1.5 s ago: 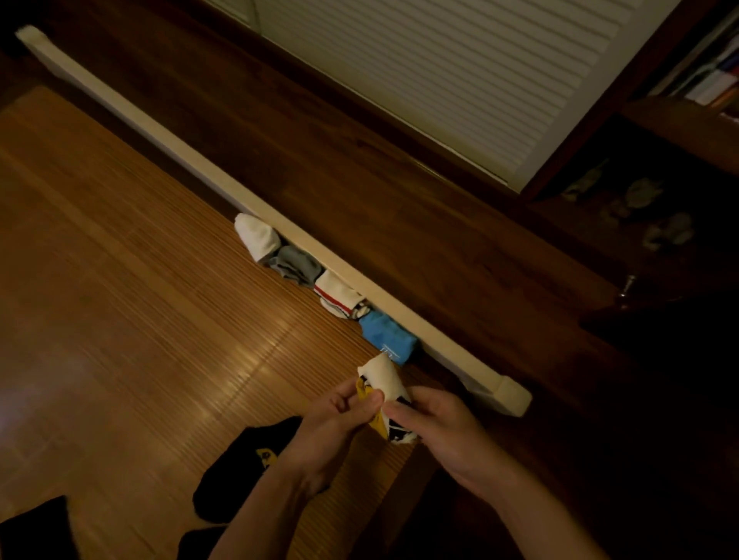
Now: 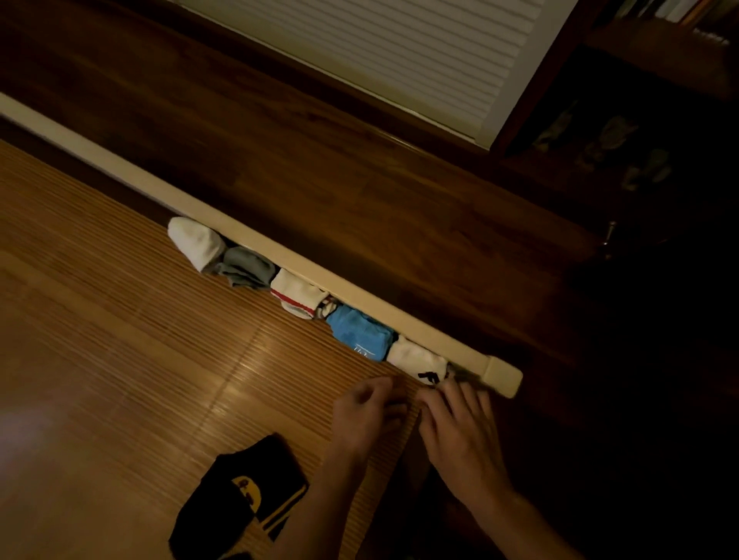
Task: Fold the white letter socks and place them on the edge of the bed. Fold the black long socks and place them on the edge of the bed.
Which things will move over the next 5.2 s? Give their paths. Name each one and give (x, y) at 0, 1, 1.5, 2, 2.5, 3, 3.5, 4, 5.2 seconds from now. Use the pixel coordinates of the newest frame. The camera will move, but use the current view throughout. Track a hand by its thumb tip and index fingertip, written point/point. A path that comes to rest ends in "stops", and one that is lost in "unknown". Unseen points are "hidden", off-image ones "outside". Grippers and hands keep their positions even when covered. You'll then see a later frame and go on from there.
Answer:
left hand: (386, 379)/(396, 384) outside outside outside outside outside outside outside outside
right hand: (424, 425)/(420, 403) outside outside outside outside outside outside outside outside

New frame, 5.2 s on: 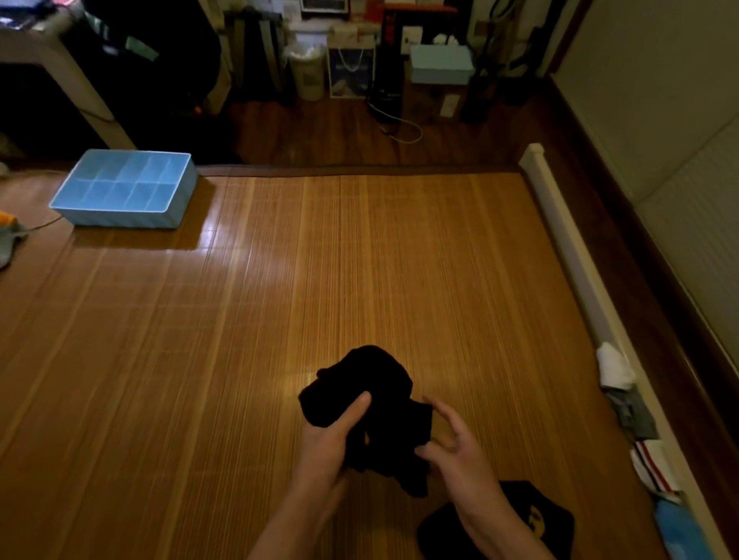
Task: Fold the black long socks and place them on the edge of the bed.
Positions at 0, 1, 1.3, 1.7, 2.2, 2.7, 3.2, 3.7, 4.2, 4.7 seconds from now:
black long sock: (352, 383) (433, 407) (419, 386) (481, 431) (493, 442) (492, 439) (393, 364) (478, 374) (477, 370) (494, 377)
black long sock: (398, 439) (499, 419) (538, 388) (566, 382) (531, 424) (549, 411) (627, 375) (510, 384) (501, 380) (513, 379)
left hand: (371, 401)/(360, 384) (457, 405)/(465, 399) (414, 375)/(431, 380) (448, 384)/(482, 402) (517, 431)/(520, 411) (486, 399)/(510, 407) (394, 369)/(392, 346) (496, 402)/(519, 415) (482, 389)/(474, 363) (495, 401)/(486, 357)
right hand: (410, 438)/(422, 395) (506, 397)/(491, 393) (565, 373)/(547, 362) (571, 382)/(543, 362) (558, 390)/(513, 418) (572, 374)/(540, 366) (608, 374)/(611, 360) (510, 412)/(484, 389) (499, 404)/(499, 369) (505, 395)/(501, 360)

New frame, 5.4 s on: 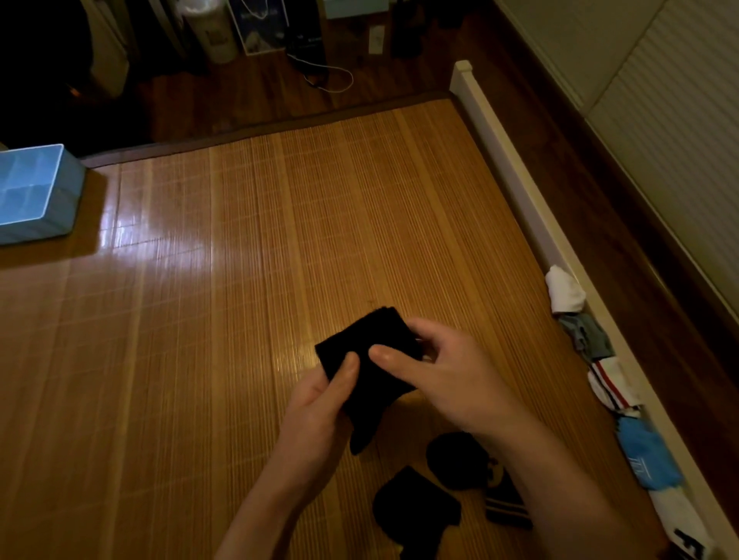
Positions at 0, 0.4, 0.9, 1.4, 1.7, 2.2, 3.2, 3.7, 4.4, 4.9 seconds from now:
black long sock: (367, 364) (419, 342) (471, 347) (499, 314) (518, 298) (519, 275) (497, 337) (424, 376) (413, 363) (415, 353)
black long sock: (374, 361) (425, 342) (476, 349) (504, 316) (523, 300) (524, 277) (502, 339) (427, 377) (415, 364) (417, 355)
left hand: (357, 356)/(385, 338) (405, 416)/(411, 386) (396, 427)/(397, 406) (395, 426)/(394, 420) (409, 422)/(409, 398) (368, 395)/(384, 376) (390, 431)/(399, 428) (332, 411)/(342, 394) (359, 427)/(358, 394) (393, 409)/(394, 376)
right hand: (370, 347)/(373, 321) (430, 285)/(436, 286) (562, 253)/(565, 253) (598, 234)/(591, 234) (645, 198)/(636, 199) (673, 170)/(655, 180) (600, 244)/(600, 252) (508, 303)/(504, 302) (430, 373)/(425, 344) (432, 361)/(422, 333)

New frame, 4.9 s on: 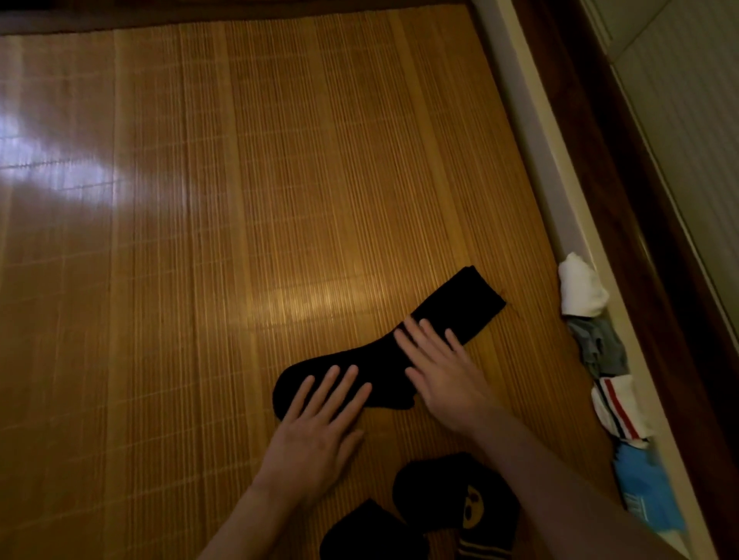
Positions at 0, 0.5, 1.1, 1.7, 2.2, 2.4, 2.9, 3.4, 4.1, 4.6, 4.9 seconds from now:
black long sock: (390, 358) (386, 379) (383, 380) (357, 395) (341, 407) (341, 404) (322, 409) (310, 419) (317, 421) stops
black long sock: (393, 360) (388, 381) (386, 382) (361, 396) (344, 408) (344, 405) (325, 410) (312, 420) (320, 422) stops
left hand: (356, 432)/(361, 386) (330, 459)/(342, 413) (330, 449)/(327, 433) (315, 463)/(330, 433) (267, 419)/(297, 413) (288, 396)/(283, 383) (270, 404)/(270, 410) (260, 415)/(243, 392) (271, 422)/(256, 418) (266, 416)/(255, 417) (265, 414)/(263, 403)
right hand: (411, 368)/(402, 330) (457, 327)/(489, 305) (455, 325)/(470, 323) (302, 419)/(317, 402) (287, 419)/(315, 395) (278, 436)/(294, 408) (371, 400)/(386, 400) (359, 412)/(379, 404) (357, 416)/(371, 405) (366, 407)/(379, 398) (370, 403)/(376, 394)

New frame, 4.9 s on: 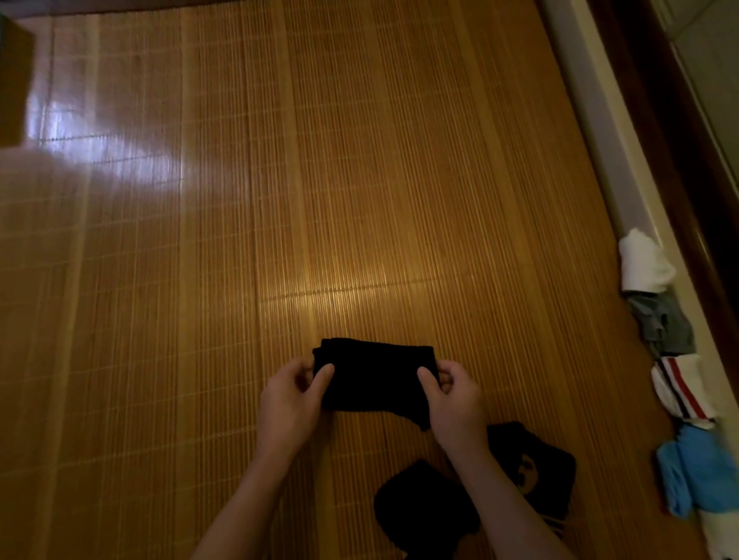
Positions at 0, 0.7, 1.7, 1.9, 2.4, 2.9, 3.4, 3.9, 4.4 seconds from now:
black long sock: (375, 376) (377, 375) (391, 367) (392, 375) (409, 407) (407, 385) (420, 371) (420, 376) (415, 379)
black long sock: (378, 378) (379, 376) (393, 368) (394, 376) (411, 407) (409, 385) (422, 372) (422, 376) (417, 380)
left hand: (325, 369)/(322, 359) (332, 379)/(319, 356) (369, 394)/(360, 348) (382, 410)/(360, 364) (395, 388)/(391, 363) (405, 328)/(411, 321) (404, 315)/(408, 307) (411, 326)/(410, 323) (412, 328)/(416, 309)
right hand: (425, 366)/(430, 359) (426, 380)/(442, 365) (422, 387)/(447, 353) (432, 384)/(451, 376) (437, 364)/(433, 353) (426, 325)/(419, 314) (437, 320)/(433, 310) (438, 332)/(442, 322) (430, 330)/(432, 311)

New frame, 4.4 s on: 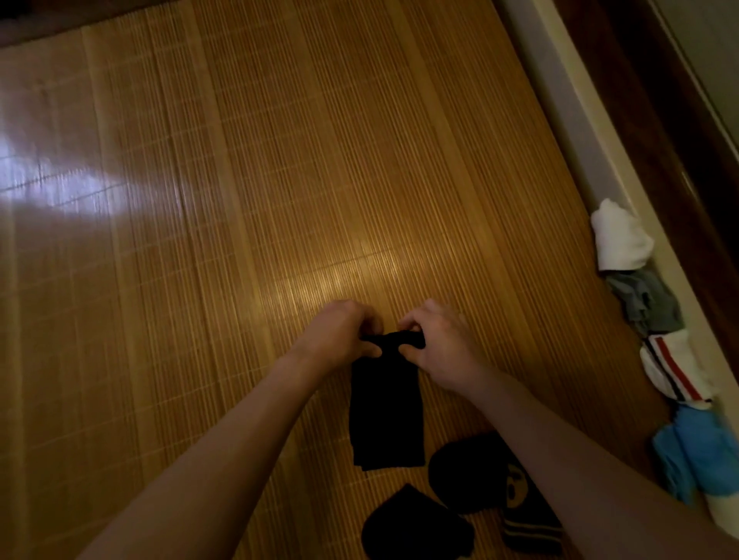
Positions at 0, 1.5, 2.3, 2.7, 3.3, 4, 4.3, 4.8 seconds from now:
black long sock: (387, 402) (389, 433) (394, 453) (394, 461) (398, 457) (403, 466) (397, 483) (393, 491)
black long sock: (389, 402) (392, 433) (397, 453) (396, 461) (401, 457) (405, 465) (400, 482) (395, 491)
left hand: (377, 346)/(380, 324) (385, 394)/(392, 370) (387, 426)/(389, 403) (393, 439)/(389, 422) (393, 470)/(385, 441) (398, 480)/(396, 442) (406, 503)/(396, 468) (403, 509)/(402, 462)
right hand: (397, 345)/(397, 323) (396, 395)/(396, 367) (398, 412)/(402, 377) (402, 445)/(408, 425) (402, 469)/(404, 433) (403, 487)/(399, 433) (412, 502)/(411, 465) (417, 505)/(402, 480)

